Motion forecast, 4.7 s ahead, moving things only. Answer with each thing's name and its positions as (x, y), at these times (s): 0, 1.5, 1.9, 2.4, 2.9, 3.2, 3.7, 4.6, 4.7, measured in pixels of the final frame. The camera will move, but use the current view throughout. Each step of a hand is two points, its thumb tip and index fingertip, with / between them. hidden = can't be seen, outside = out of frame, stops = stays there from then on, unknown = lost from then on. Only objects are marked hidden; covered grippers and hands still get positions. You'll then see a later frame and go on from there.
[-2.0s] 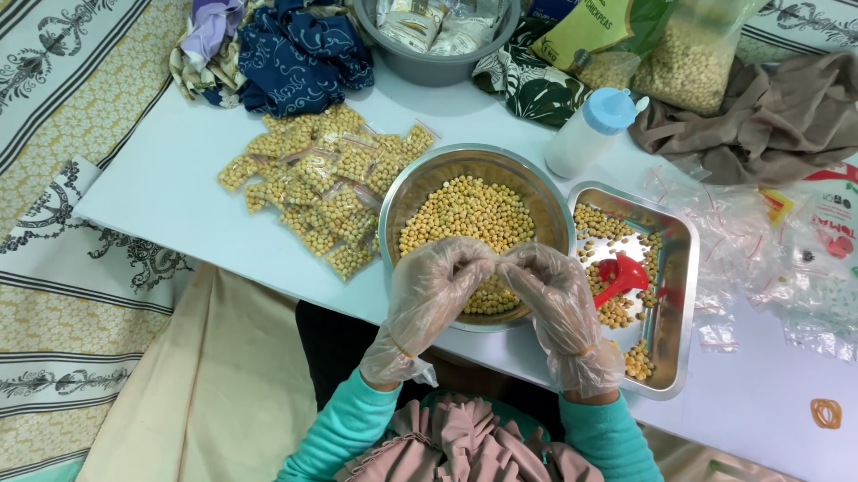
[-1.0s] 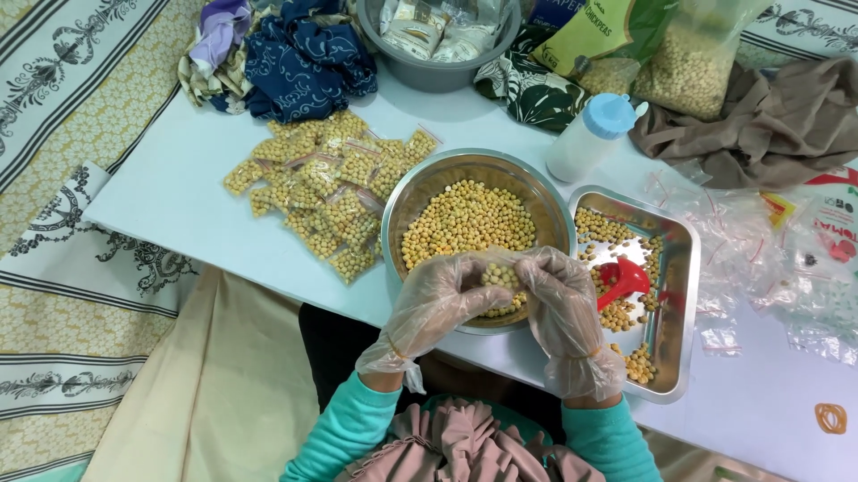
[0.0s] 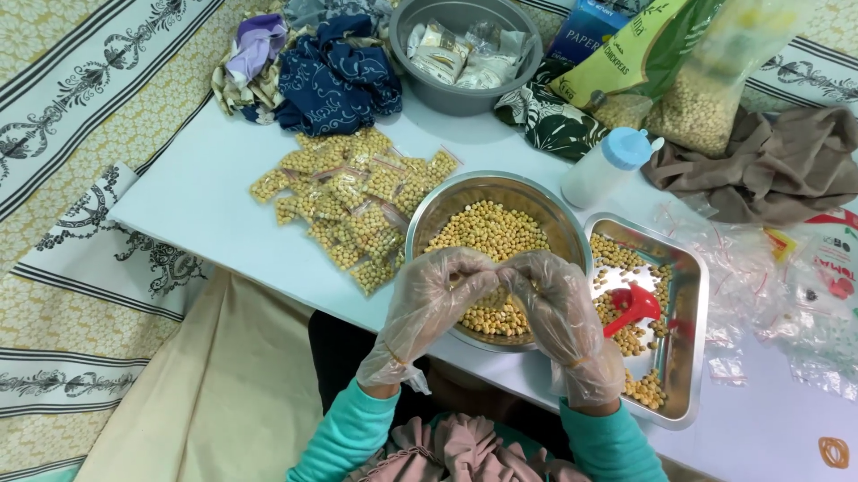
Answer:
small clear zip bag of chickpeas: (496, 285) (405, 163) (420, 154) stops
small clear zip bag of chickpeas: (725, 367) (725, 367) (725, 367) (725, 367) (735, 373) (727, 382) (702, 402) (593, 344) (588, 343)
left hand: (499, 275)/(494, 273) (390, 195)/(380, 177) (441, 222)/(444, 198) (681, 370)/(698, 352) (766, 427)/(788, 413) (770, 424)/(784, 411) (758, 433)/(795, 372) (639, 360)/(632, 313) (634, 357)/(626, 311)
right hand: (494, 275)/(496, 285) (408, 163)/(409, 164) (485, 191)/(480, 182) (686, 367)/(692, 348) (797, 393)/(792, 382) (787, 409)/(785, 406) (776, 430)/(767, 431) (628, 352)/(620, 345) (618, 348)/(613, 339)

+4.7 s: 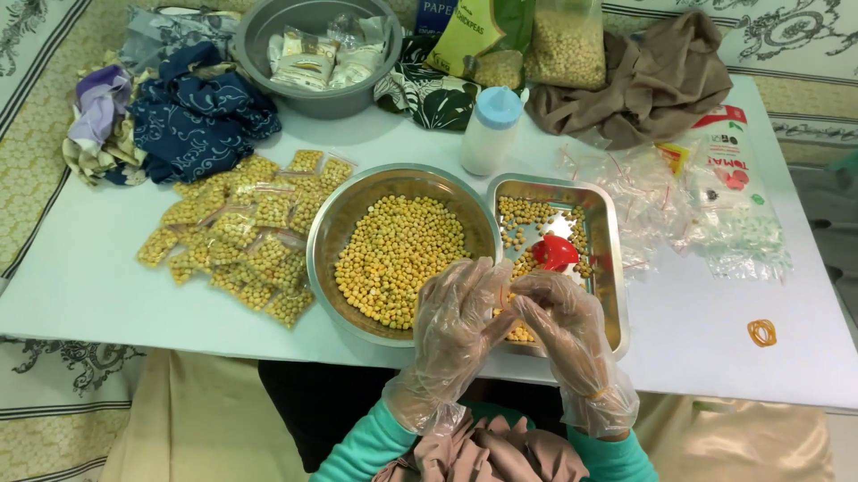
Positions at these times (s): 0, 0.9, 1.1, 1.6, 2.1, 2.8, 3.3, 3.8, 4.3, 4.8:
small clear zip bag of chickpeas: (507, 299) (508, 302) (511, 302) (506, 298) (505, 296) (481, 278) (379, 249) (396, 256) (410, 263) (415, 260)
left hand: (526, 305)/(504, 265) (526, 305)/(515, 276) (525, 301)/(513, 276) (529, 308)/(498, 266) (520, 309)/(503, 272) (496, 294)/(473, 268) (392, 262)/(361, 232) (400, 267)/(372, 244) (411, 270)/(383, 246) (413, 275)/(387, 246)
right hand: (515, 300)/(512, 292) (508, 301)/(510, 302) (521, 294)/(521, 296) (519, 300)/(514, 312) (510, 301)/(510, 295) (479, 282)/(476, 274) (418, 275)/(410, 239) (416, 289)/(408, 273) (394, 253)/(396, 238) (430, 253)/(418, 233)

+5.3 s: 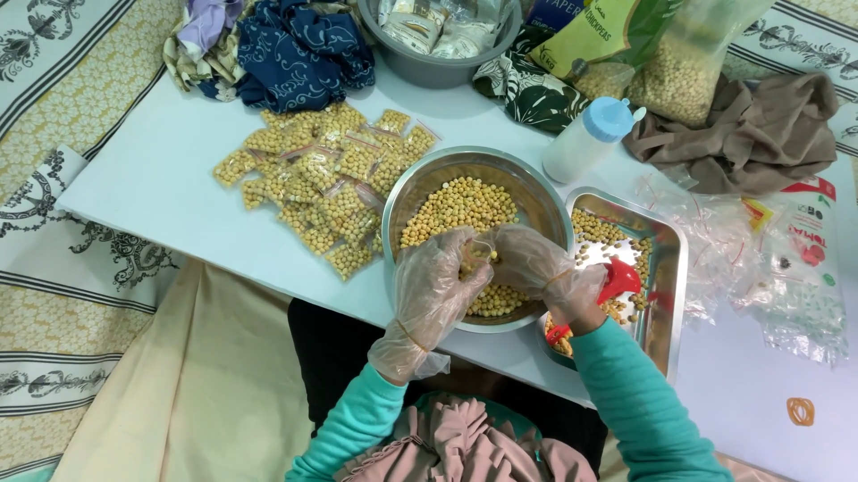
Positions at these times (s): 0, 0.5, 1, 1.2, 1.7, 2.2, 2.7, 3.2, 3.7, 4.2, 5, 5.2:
small clear zip bag of chickpeas: (476, 254) (476, 253) (476, 256) (477, 253) (475, 251) (476, 249) (478, 251) (480, 254) (491, 260) (502, 257) (494, 261) (495, 262)
left hand: (492, 266)/(475, 231) (501, 269)/(478, 232) (500, 266)/(476, 235) (499, 265)/(476, 236) (487, 256)/(475, 240) (504, 268)/(478, 237) (488, 268)/(476, 236) (489, 267)/(490, 243) (497, 273)/(501, 245) (503, 249)/(495, 245) (492, 246)/(488, 250) (491, 245)/(489, 250)
right hand: (485, 271)/(479, 256) (497, 247)/(487, 233) (503, 249)/(474, 238) (510, 239)/(484, 226) (487, 278)/(489, 263) (496, 247)/(481, 229) (504, 255)/(490, 245) (494, 253)/(486, 243) (511, 252)/(502, 247) (502, 251)/(505, 250) stops

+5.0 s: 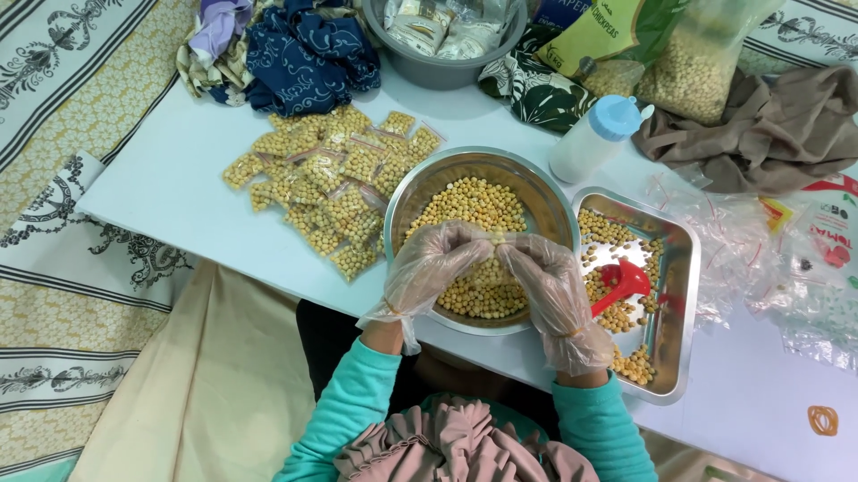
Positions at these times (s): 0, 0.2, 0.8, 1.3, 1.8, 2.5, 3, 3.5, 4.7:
left hand: (490, 246)/(487, 250) (489, 245)/(488, 250) (483, 260)/(485, 258) (495, 263)/(487, 268) (492, 256)/(490, 262) (488, 242)/(486, 253) (488, 242)/(484, 245) (488, 247)/(487, 251) (490, 255)/(495, 257)
right hand: (496, 247)/(494, 250) (500, 250)/(498, 250) (494, 251)/(493, 249) (498, 253)/(496, 258) (507, 264)/(500, 272) (503, 252)/(499, 263) (510, 244)/(509, 250) (511, 246)/(508, 249) (500, 255)/(500, 260)

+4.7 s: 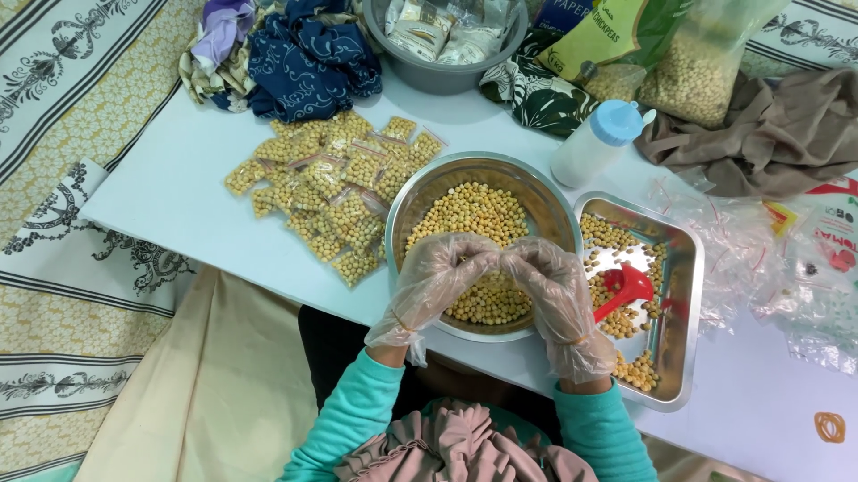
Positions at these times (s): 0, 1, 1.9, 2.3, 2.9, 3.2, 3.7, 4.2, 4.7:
small clear zip bag of chickpeas: (499, 270) (501, 255) (475, 224) (379, 145) stops
left hand: (492, 256)/(496, 258) (503, 281)/(492, 278) (471, 244)/(472, 229) (352, 159)/(355, 146) (398, 153)/(402, 147) (542, 236)/(551, 233) (721, 330)/(741, 343) (758, 356)/(733, 350) (717, 354)/(720, 344)
right hand: (502, 256)/(502, 262) (487, 257)/(492, 260) (463, 236)/(476, 238) (382, 131)/(407, 130) (431, 161)/(431, 147) (666, 273)/(609, 218) (731, 344)/(748, 307) (735, 347)/(740, 344) (749, 335)/(742, 343)

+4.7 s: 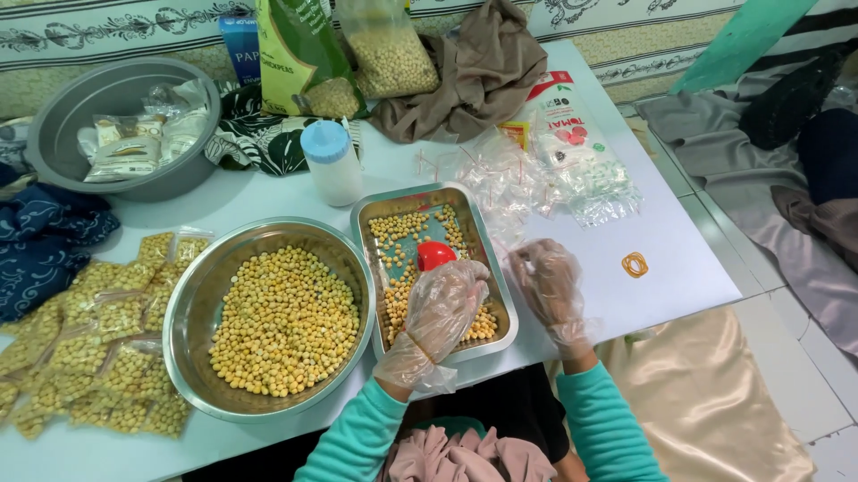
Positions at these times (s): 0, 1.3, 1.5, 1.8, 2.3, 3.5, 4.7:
small clear zip bag: (511, 260) (274, 353) (260, 348) (162, 366) (181, 362) (229, 348) (224, 351)
left hand: (491, 287)/(493, 277) (299, 355)/(259, 330) (283, 355)/(249, 331) (195, 367)/(160, 343) (204, 363)/(167, 340) (253, 353)/(217, 334) (261, 348)/(209, 322)
right hand: (514, 253)/(517, 260) (277, 353)/(296, 342) (274, 349)/(278, 335) (244, 292)/(248, 286) (257, 361)/(262, 325) (245, 327)/(226, 330) (231, 335)/(228, 339)

